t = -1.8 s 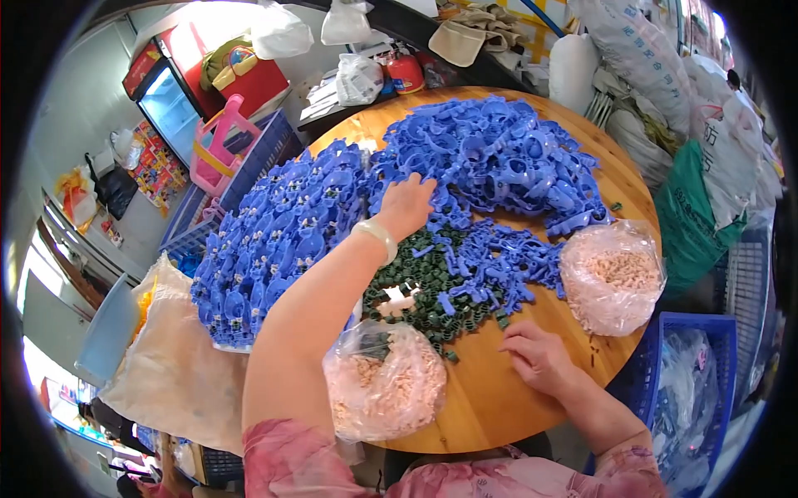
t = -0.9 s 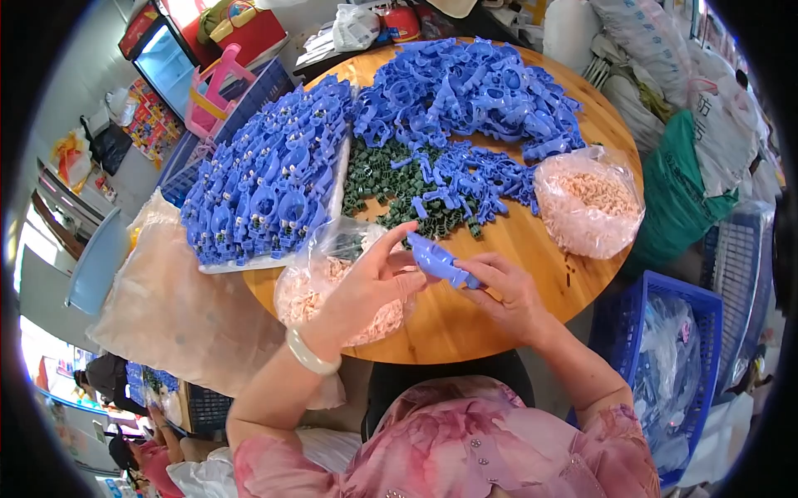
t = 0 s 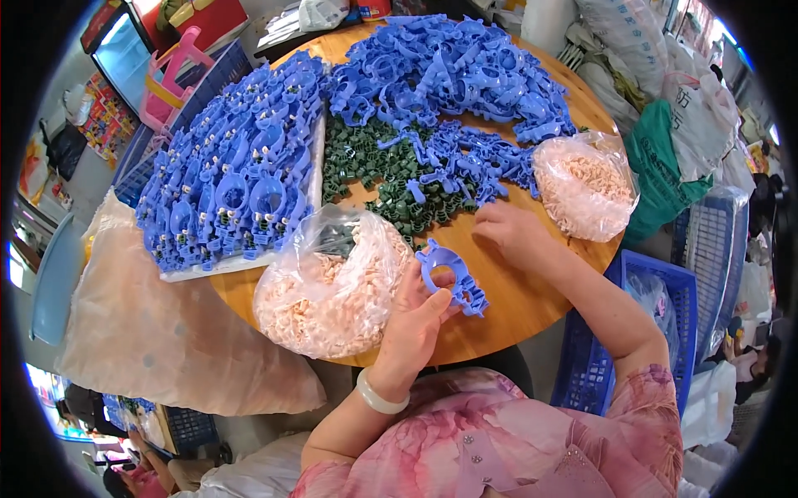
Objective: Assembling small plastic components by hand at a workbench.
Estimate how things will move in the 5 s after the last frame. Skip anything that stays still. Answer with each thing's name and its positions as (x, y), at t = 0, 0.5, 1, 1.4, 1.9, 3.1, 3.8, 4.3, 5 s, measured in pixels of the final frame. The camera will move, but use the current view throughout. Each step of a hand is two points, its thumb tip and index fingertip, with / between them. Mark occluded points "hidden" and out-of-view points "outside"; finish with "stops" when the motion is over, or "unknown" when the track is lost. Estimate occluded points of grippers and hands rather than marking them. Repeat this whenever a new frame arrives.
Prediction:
blue ring-shaped plastic toy shell: (451, 278) (450, 292) (448, 287) (449, 286) (449, 286) (472, 299) (469, 296) (466, 296) (445, 284)
small dark green plastic piece: (481, 226) (485, 239) (479, 269) (469, 303) (465, 305) (474, 321) (472, 321) (468, 320) hidden
small pale pink plastic pin: hidden hidden hidden hidden hidden hidden hidden (361, 231) (447, 300)
left hand: (441, 287)/(439, 256) (433, 297)/(440, 268) (437, 302)/(433, 259) (444, 309)/(432, 253) (449, 311)/(433, 255) (453, 302)/(468, 275) (450, 300)/(466, 270) (447, 301)/(467, 273) (448, 308)/(434, 268)
right hand: (486, 238)/(475, 229) (494, 248)/(492, 235) (489, 279)/(492, 270) (479, 315)/(480, 303) (478, 317)/(476, 308) (367, 235)/(366, 233) (363, 242)/(371, 234) (381, 236)/(366, 233) (459, 306)/(446, 294)

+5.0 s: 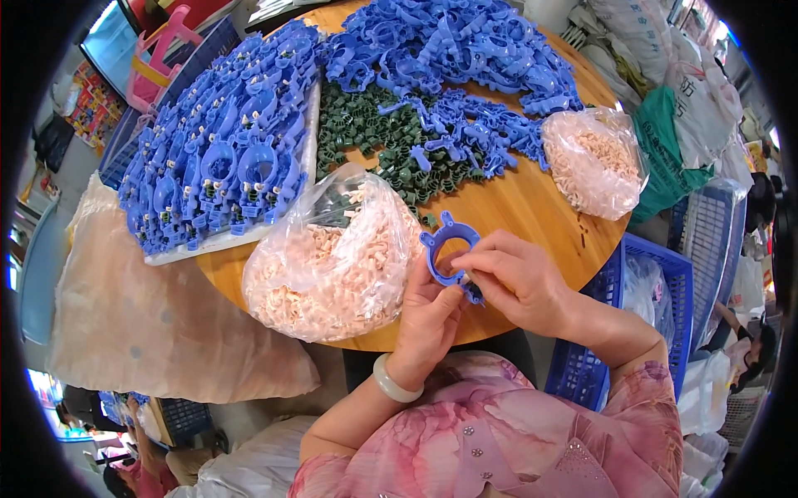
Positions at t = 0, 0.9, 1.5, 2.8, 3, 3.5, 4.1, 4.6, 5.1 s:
blue ring-shaped plastic toy shell: (454, 258) (451, 272) (449, 282) (451, 277) (461, 274) (462, 277) (456, 268) (455, 279) (458, 288)
small pale pink plastic pin: (459, 275) hidden hidden (459, 299) (467, 298) (467, 300) (465, 289) (468, 298) (475, 302)
small pale pink plastic pin: hidden hidden hidden hidden hidden hidden (526, 230) (478, 274) (476, 278)
left hand: (457, 285)/(441, 240) (473, 307)/(442, 248) (474, 321)/(437, 258) (461, 305)/(448, 255) (469, 305)/(459, 256) (470, 306)/(460, 257) (466, 295)/(451, 246) (477, 313)/(452, 254) (489, 320)/(454, 249)
right hand: (472, 282)/(459, 269) (475, 298)/(470, 282) (476, 309)/(468, 290) (523, 231)/(520, 221) (592, 141)/(590, 138) (590, 141)/(583, 135) (538, 231)/(537, 226) (486, 285)/(493, 275) (484, 291)/(491, 282)

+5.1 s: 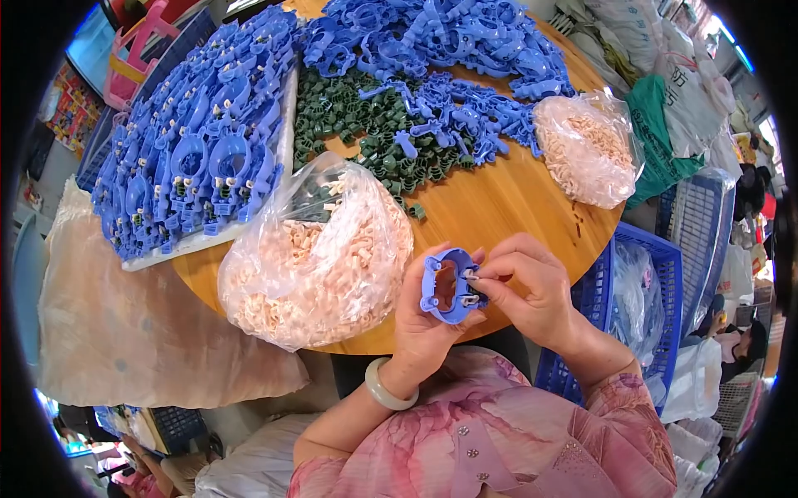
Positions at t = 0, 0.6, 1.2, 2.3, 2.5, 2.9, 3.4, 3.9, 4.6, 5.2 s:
blue ring-shaped plastic toy shell: (451, 285) (456, 288) (457, 286) (476, 265) (475, 249) (495, 264) (481, 263) (472, 271) stops
small dark green plastic piece: (465, 289) (467, 291) (467, 291) (474, 295) (471, 290) (466, 280) (460, 268) (451, 274) (451, 269) (455, 269)
small pale pink plastic pin: (470, 300) (471, 302) (470, 302) (464, 284) hidden hidden hidden hidden hidden hidden
small pale pink plastic pin: (470, 274) (472, 276) (473, 278) (486, 284) (487, 277) hidden hidden hidden hidden hidden
small blue plastic toy arm: hidden hidden hidden hidden hidden hidden hidden hidden (510, 203) (471, 254)
left hand: (487, 319)/(446, 243) (486, 319)/(446, 248) (486, 322)/(448, 247) (448, 291)/(432, 244) (489, 335)/(500, 290) (481, 292)/(500, 260) (447, 257)/(449, 226) (439, 262)/(438, 238) stops
right hand: (480, 287)/(487, 278) (483, 286)/(486, 280) (483, 286)/(491, 281) (481, 231)/(488, 232) (482, 227)/(491, 231) (486, 237)/(485, 232) (494, 258)/(497, 263) (507, 183)/(502, 178) (511, 201)/(502, 196) (486, 243)/(478, 244)

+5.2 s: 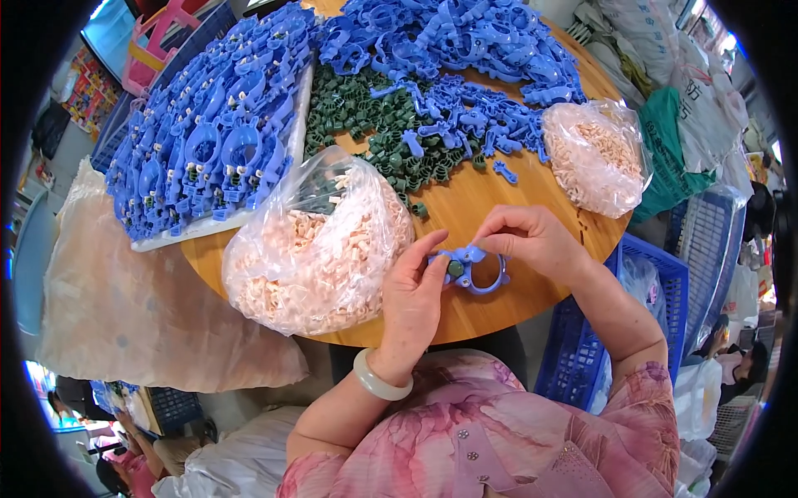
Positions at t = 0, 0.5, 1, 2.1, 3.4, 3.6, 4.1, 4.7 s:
small blue plastic toy arm: (505, 172) (505, 172) (505, 172) (505, 172) (505, 172) (505, 172) (505, 172) (531, 212)
right hand: (487, 244)/(479, 244) (485, 242)/(481, 243) (485, 242)/(482, 245) (492, 258)/(479, 240) (490, 265)/(482, 247) (489, 265)/(483, 249) (500, 204)/(498, 189) (532, 207)/(526, 194)

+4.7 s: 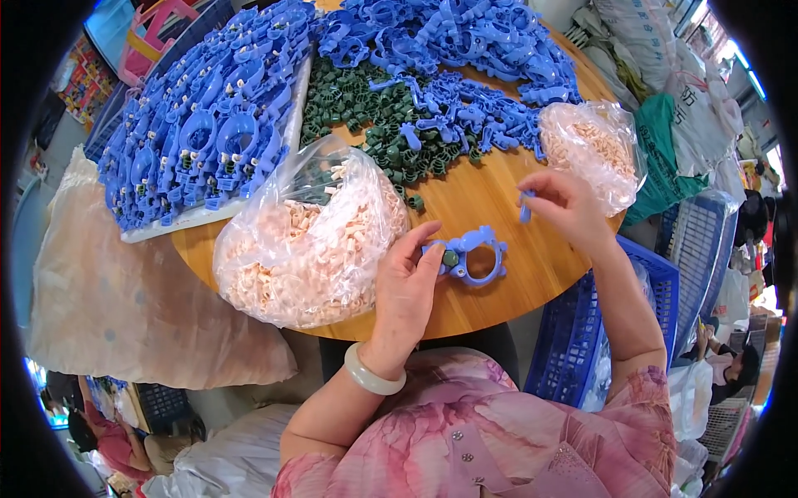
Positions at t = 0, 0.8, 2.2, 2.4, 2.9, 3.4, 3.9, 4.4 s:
small blue plastic toy arm: (526, 207) (473, 274) (467, 274) (468, 274) (469, 274) (466, 276) (470, 277) (478, 280)
right hand: (527, 202)/(521, 189) (489, 278)/(485, 267) (484, 278)/(482, 264) (485, 280)/(483, 265) (488, 279)/(476, 259) (489, 277)/(473, 262) (484, 282)/(476, 260) (482, 283)/(480, 262)

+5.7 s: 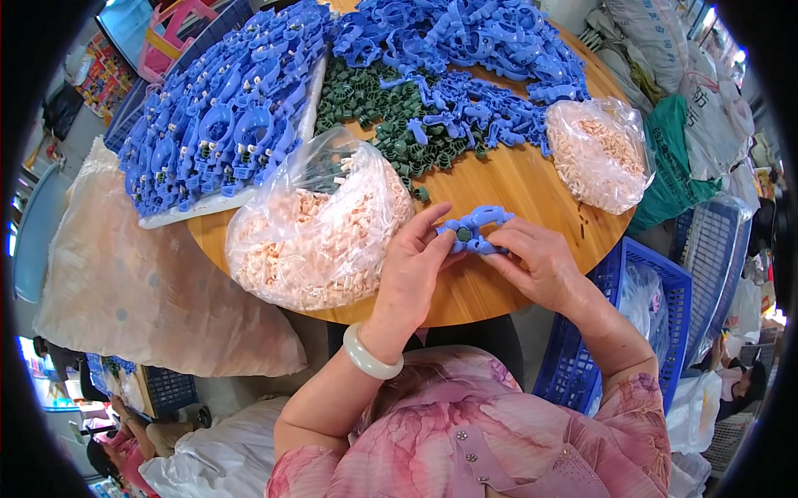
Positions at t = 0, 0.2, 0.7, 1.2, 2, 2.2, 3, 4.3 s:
blue ring-shaped plastic toy shell: (475, 233) (475, 233) (472, 232) (471, 229) (470, 235) (473, 236) (493, 237) (487, 255)
small dark green plastic piece: (464, 233) (463, 234) (460, 235) (457, 232) (458, 236) (460, 237) hidden (459, 265)
small blue plastic toy arm: (487, 248) (487, 248) (487, 248) (502, 250) (489, 250) (494, 250) (530, 241) (472, 201)
left hand: (447, 231)/(450, 209) (448, 232)/(443, 202) (446, 232)/(444, 205) (446, 232)/(440, 204) (444, 232)/(441, 208) (444, 232)/(443, 211) (458, 272)/(488, 236) (445, 253)/(449, 224)
right hand: (491, 258)/(493, 248) (490, 259)/(490, 247) (490, 261)/(491, 247) (504, 262)/(499, 243) (499, 265)/(489, 236) (504, 264)/(493, 236) (514, 254)/(512, 226) (515, 264)/(514, 253)

